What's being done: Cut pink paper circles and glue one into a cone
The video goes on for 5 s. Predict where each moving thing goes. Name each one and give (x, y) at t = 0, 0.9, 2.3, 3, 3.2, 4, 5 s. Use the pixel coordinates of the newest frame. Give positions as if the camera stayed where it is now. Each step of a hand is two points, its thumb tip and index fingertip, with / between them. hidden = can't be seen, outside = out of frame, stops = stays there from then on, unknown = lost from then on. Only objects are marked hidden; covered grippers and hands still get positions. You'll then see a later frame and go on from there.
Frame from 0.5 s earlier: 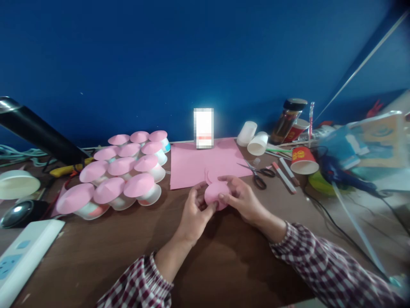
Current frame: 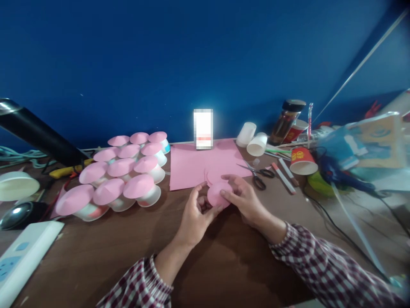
pink paper cone: (219, 194) (219, 193) (214, 168) (185, 159) stops
slit pink paper circle: hidden hidden (215, 181) (215, 181) (215, 181) (215, 176) (205, 220)
left hand: (223, 204)/(207, 184) (225, 209)/(209, 183) (212, 198)/(213, 195) (215, 201)/(220, 204) (216, 202)/(220, 210) (217, 203)/(221, 211) (205, 205)/(206, 203)
right hand: (221, 191)/(222, 177) (223, 190)/(223, 176) (214, 164)/(215, 155) (185, 156)/(185, 144) (194, 161)/(192, 154) (221, 176)/(219, 161) (226, 195)/(221, 181)

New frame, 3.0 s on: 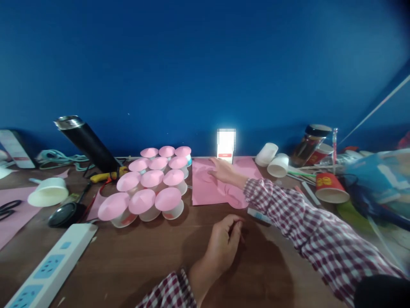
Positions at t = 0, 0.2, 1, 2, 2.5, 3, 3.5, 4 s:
slit pink paper circle: (238, 200) (238, 200) (238, 195) (232, 242) (230, 238) (232, 237) (232, 241) (229, 237)
white and blue glue stick: (259, 216) (259, 216) (259, 216) (259, 214) (260, 214) (257, 212) (245, 218) (235, 232)
left hand: (241, 223)/(246, 226) (243, 224)/(246, 232) (245, 225)/(248, 234) (230, 225)/(230, 222) (227, 223)/(227, 222) (225, 220)/(226, 221) stops
right hand: (208, 171)/(208, 160) (218, 178)/(216, 170) (243, 195)/(240, 179) (251, 217)/(246, 202) (262, 217)/(260, 212) (267, 205)/(258, 211) (247, 221)/(246, 217) (235, 240)/(231, 230)

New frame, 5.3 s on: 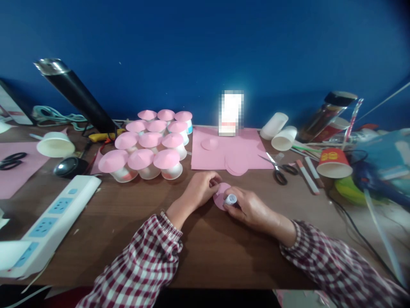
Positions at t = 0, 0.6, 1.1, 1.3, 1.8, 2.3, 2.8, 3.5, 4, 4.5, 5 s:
slit pink paper circle: (224, 196) (223, 196) (222, 195) (223, 196) (222, 194) (223, 195) (225, 195) (228, 184) (234, 175) stops
white and blue glue stick: (230, 200) (234, 195) (234, 198) (237, 198) (227, 199) (232, 202) (270, 160) (260, 168) stops
left hand: (219, 186)/(222, 183) (220, 186)/(222, 184) (219, 185)/(222, 183) (219, 186)/(222, 183) (219, 186)/(222, 183) (218, 186)/(222, 182) (219, 183)/(223, 179) (221, 172)/(221, 170) (231, 180)/(228, 180) (231, 183)/(228, 181) (237, 184)/(233, 181)
right hand: (226, 204)/(227, 206) (233, 196)/(232, 194) (230, 202)/(231, 201) (233, 196)/(234, 199) (225, 203)/(222, 201) (229, 205)/(229, 204) (267, 163)/(268, 158) (239, 182)/(235, 189) (242, 176)/(241, 183) stops

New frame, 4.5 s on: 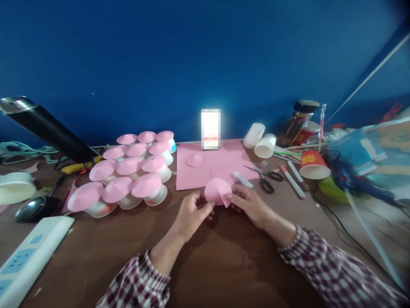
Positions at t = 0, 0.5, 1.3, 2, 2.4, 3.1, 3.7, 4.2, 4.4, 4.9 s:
slit pink paper circle: (218, 191) (219, 191) (219, 193) (217, 193) (218, 194) (218, 200) (220, 202) (217, 199) stops
left hand: (216, 202)/(214, 199) (222, 203)/(219, 199) (225, 204)/(220, 197) (225, 204)/(217, 196) (221, 200)/(216, 192) (219, 198)/(211, 187) (220, 197)/(213, 189) (215, 195)/(209, 187) stops
right hand: (226, 194)/(229, 200) (225, 193)/(228, 200) (223, 196)/(229, 202) (223, 200)/(222, 197) (223, 203)/(223, 198) (221, 207)/(219, 197) (221, 203)/(220, 191) stops

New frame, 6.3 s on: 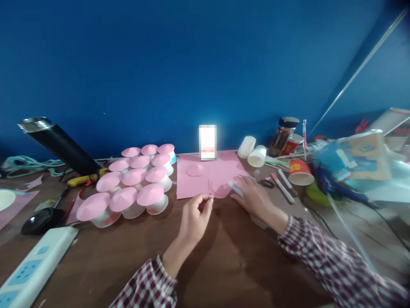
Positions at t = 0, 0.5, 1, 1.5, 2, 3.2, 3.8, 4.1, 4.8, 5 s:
slit pink paper circle: (220, 188) (220, 188) (213, 190) (213, 214) stops
white and blue glue stick: (236, 189) (238, 181) (239, 183) (231, 200) (218, 213) (215, 218) (216, 215) (215, 223) (216, 215) (218, 210)
left hand: (214, 200)/(215, 200) (218, 190)/(213, 185) (211, 195)/(206, 184) (204, 215)/(208, 210) (204, 217)/(210, 210) stops
right hand: (234, 191)/(233, 179) (241, 185)/(239, 176) (241, 187)/(237, 180) (233, 199)/(227, 197) (216, 217)/(214, 216) (212, 225)/(212, 223) (214, 218)/(212, 218) (212, 227)/(208, 224) (214, 218)/(215, 220) (217, 211)/(217, 216)

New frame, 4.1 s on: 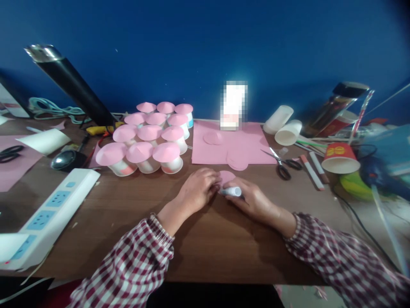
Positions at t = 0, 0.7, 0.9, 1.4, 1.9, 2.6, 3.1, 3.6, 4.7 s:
slit pink paper circle: (226, 182) (226, 182) (226, 182) (225, 182) (225, 181) (226, 183) (222, 179) (224, 180) (236, 172)
white and blue glue stick: (231, 192) (234, 184) (238, 179) (235, 182) (230, 186) (237, 187) (268, 158) (276, 154) (276, 154)
left hand: (219, 186)/(224, 181) (219, 185)/(224, 181) (218, 186)/(223, 181) (218, 185)/(224, 180) (219, 184)/(224, 180) (218, 185)/(224, 180) (216, 184)/(219, 168) (216, 185)/(219, 169) (231, 178)/(230, 166)
right hand: (228, 195)/(223, 191) (230, 187)/(230, 189) (236, 180)/(234, 186) (231, 185)/(231, 188) (227, 190)/(226, 188) (233, 188)/(235, 192) (264, 157)/(265, 153) (236, 180)/(232, 171) (246, 174)/(245, 177)

